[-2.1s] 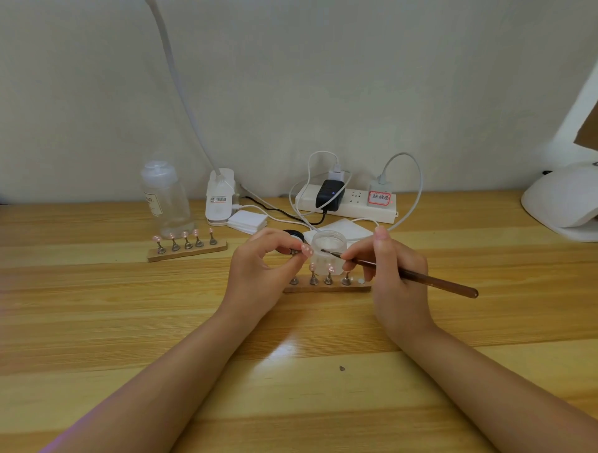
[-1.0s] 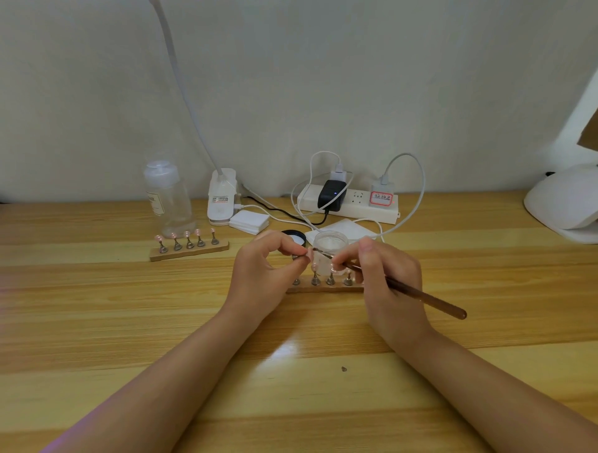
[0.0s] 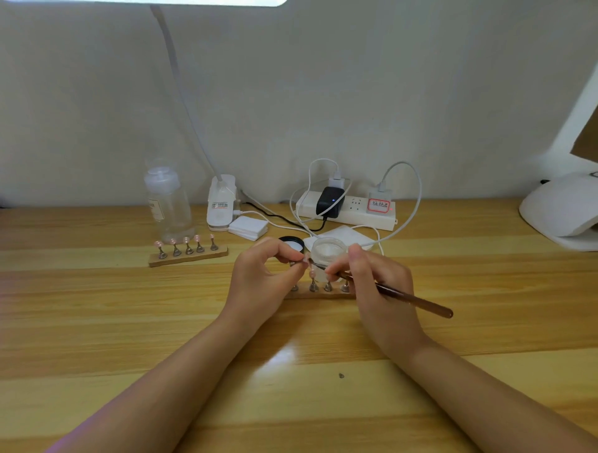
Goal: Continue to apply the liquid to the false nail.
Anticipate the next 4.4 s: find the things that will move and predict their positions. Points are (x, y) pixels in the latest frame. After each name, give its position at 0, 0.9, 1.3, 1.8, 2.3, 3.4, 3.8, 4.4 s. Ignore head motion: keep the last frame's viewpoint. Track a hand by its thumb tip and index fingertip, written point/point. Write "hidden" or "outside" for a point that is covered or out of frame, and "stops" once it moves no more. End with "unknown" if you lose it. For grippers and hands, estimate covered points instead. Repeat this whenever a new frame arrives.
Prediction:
brown-handled nail brush: (381, 288) (390, 285) (381, 281) (393, 282) (382, 285) (374, 284) (388, 290) (388, 289)
left hand: (306, 264)/(305, 260) (309, 261)/(307, 262) (311, 263)/(305, 258) (311, 260)/(311, 256) (311, 261)/(313, 246) (313, 263)/(316, 254) stops
right hand: (353, 245)/(324, 273) (366, 243)/(329, 274) (357, 236)/(325, 262) (372, 236)/(336, 261) (357, 241)/(326, 266) (348, 242)/(324, 263) (363, 245)/(333, 273) (362, 244)/(332, 277)

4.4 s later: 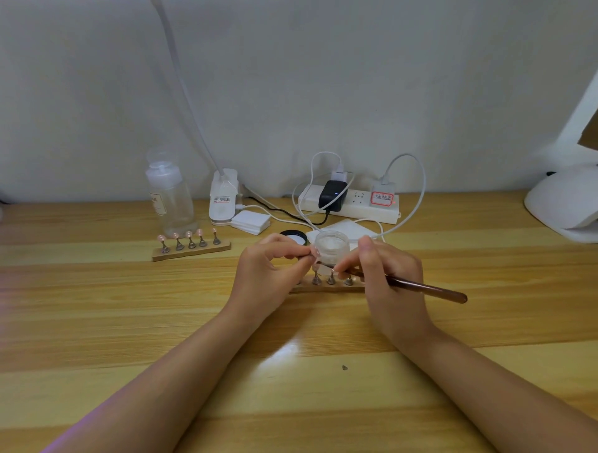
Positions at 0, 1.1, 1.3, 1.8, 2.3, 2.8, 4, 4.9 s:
brown-handled nail brush: (392, 281) (384, 272) (393, 274) (393, 276) (386, 284) (397, 269) (413, 260) (397, 279)
wooden board with nail stands: (331, 288) (331, 288) (331, 288) (331, 288) (331, 288) (331, 288) (332, 286) (324, 251)
pink false nail on metal stand: (313, 252) (311, 250) (310, 252) (309, 256) (310, 257) (312, 253) (372, 261) (355, 228)
left hand: (315, 257)/(318, 244) (317, 255)/(319, 249) (315, 257)/(318, 244) (315, 256)/(317, 252) (316, 259)/(314, 253) (320, 261)/(317, 251) (332, 287)/(317, 245) (320, 258)/(303, 235)
right hand: (365, 236)/(335, 269) (358, 232)/(330, 256) (366, 232)/(335, 265) (369, 231)/(336, 258) (357, 240)/(326, 269) (354, 227)/(343, 248) (365, 267)/(373, 252) (373, 271)/(363, 263)

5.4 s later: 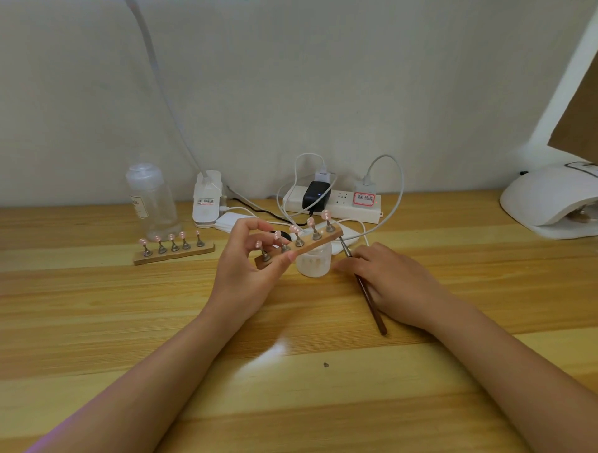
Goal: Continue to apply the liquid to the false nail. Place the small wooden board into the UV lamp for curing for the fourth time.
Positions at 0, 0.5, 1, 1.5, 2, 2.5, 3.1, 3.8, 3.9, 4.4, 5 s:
wooden board with nail stands: (300, 248) (302, 248) (428, 220) (498, 219) (554, 219) (576, 220) (568, 223) (576, 227) (573, 227) stops
wooden board with nail stands: hidden hidden hidden (582, 214) (582, 214) (582, 214) (593, 220) outside outside outside outside
pink false nail on metal stand: (328, 222) (332, 224) (479, 184) (519, 189) (565, 181) (586, 188) (584, 193) outside (597, 203) stops
left hand: (297, 252)/(277, 229) (301, 253)/(281, 228) (437, 222)/(406, 190) (504, 218)/(485, 204) (568, 233)/(548, 205) (576, 227)/(593, 221) (563, 226)/(571, 224) (557, 230)/(586, 229) (554, 231)/(578, 229) (553, 228)/(570, 229) (556, 228)/(576, 228)
right hand: (351, 268)/(321, 254) (365, 248)/(349, 242) (476, 193)/(459, 205) (511, 205)/(499, 213) (553, 202)/(546, 208) (582, 207)/(568, 215) (592, 223)/outside (578, 239)/outside (578, 237)/outside outside outside

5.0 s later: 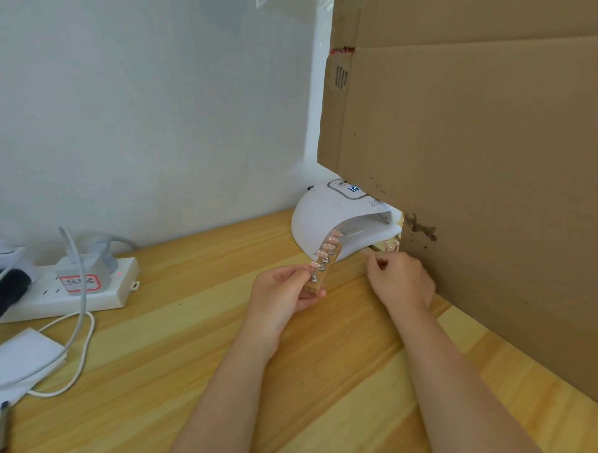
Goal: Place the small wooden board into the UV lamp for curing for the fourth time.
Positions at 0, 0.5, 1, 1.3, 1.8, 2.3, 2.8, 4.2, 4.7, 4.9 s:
wooden board with nail stands: (323, 264) (325, 263) (337, 261) (350, 257) (350, 244) (345, 246) (340, 236) stops
pink false nail on metal stand: (335, 235) (336, 234) (352, 236) (359, 237) hidden hidden hidden hidden hidden hidden
left hand: (312, 270)/(325, 269) (313, 268)/(322, 267) (315, 270)/(325, 267) (339, 273)/(340, 267) (345, 254)/(345, 249) (343, 256)/(351, 252) (323, 255)/(342, 247) (259, 283)/(282, 278) unknown
right hand: (374, 248)/(371, 267) (354, 255)/(351, 267) (343, 247)/(342, 257) (349, 245)/(348, 256) (346, 248)/(353, 249) (350, 242)/(351, 243) (346, 225)/(350, 235) (355, 195)/(343, 190) (251, 229)/(234, 241) (183, 252)/(146, 269)

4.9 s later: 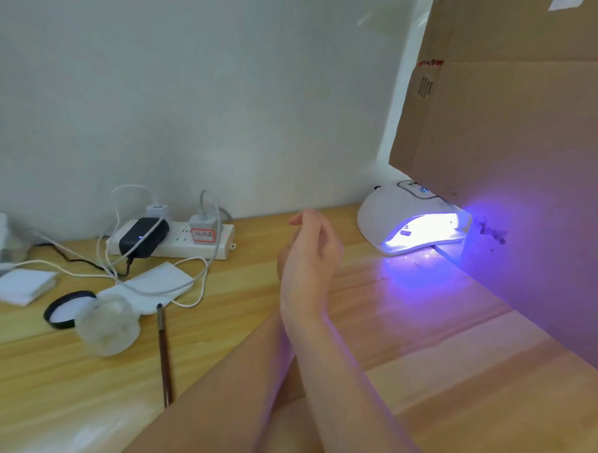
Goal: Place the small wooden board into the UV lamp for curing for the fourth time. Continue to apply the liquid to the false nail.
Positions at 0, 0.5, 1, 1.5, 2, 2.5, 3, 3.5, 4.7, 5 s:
brown-handled nail brush: (164, 362) (164, 362) (164, 362) (166, 368) (164, 253) (198, 266) (184, 273) (127, 252) (149, 250) (172, 251)
wooden board with nail stands: hidden outside outside outside outside (79, 392) (101, 383) stops
pink false nail on metal stand: hidden outside outside outside outside (2, 390) (30, 383) (36, 380) stops
right hand: (299, 212)/(277, 219) (170, 205)/(181, 236) (129, 342)/(149, 325) (137, 338)/(123, 338) (145, 270)/(109, 256) (180, 227)/(160, 263) (151, 239)/(155, 276) (75, 230)/(99, 268) (118, 230)/(128, 266) (141, 232)/(150, 259)

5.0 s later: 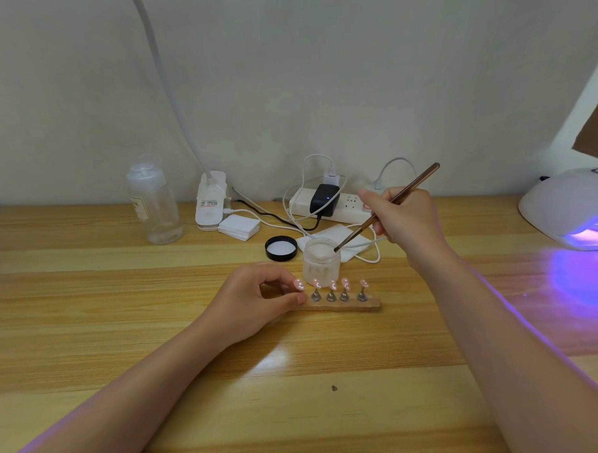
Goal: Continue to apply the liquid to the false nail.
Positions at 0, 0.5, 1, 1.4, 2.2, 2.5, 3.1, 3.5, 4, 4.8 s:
brown-handled nail brush: (386, 207) (400, 199) (385, 264) (387, 307) (375, 303) (384, 304) (379, 301) (373, 299) (387, 301) (388, 298)
left hand: (307, 297)/(308, 290) (308, 298)/(308, 292) (300, 291)/(306, 290) (303, 286)/(314, 273) (300, 286)/(314, 272) (301, 284)/(311, 270) (299, 287)/(312, 274) (299, 286)/(313, 276) (299, 286)/(310, 274) (302, 285)/(308, 275)
right hand: (361, 188)/(368, 212) (377, 179)/(384, 203) (334, 225)/(326, 238) (348, 255)/(325, 291) (340, 256)/(318, 291) (349, 257)/(325, 298) (341, 254)/(323, 293) (337, 252)/(317, 285) (351, 250)/(326, 289) (356, 251)/(326, 288)

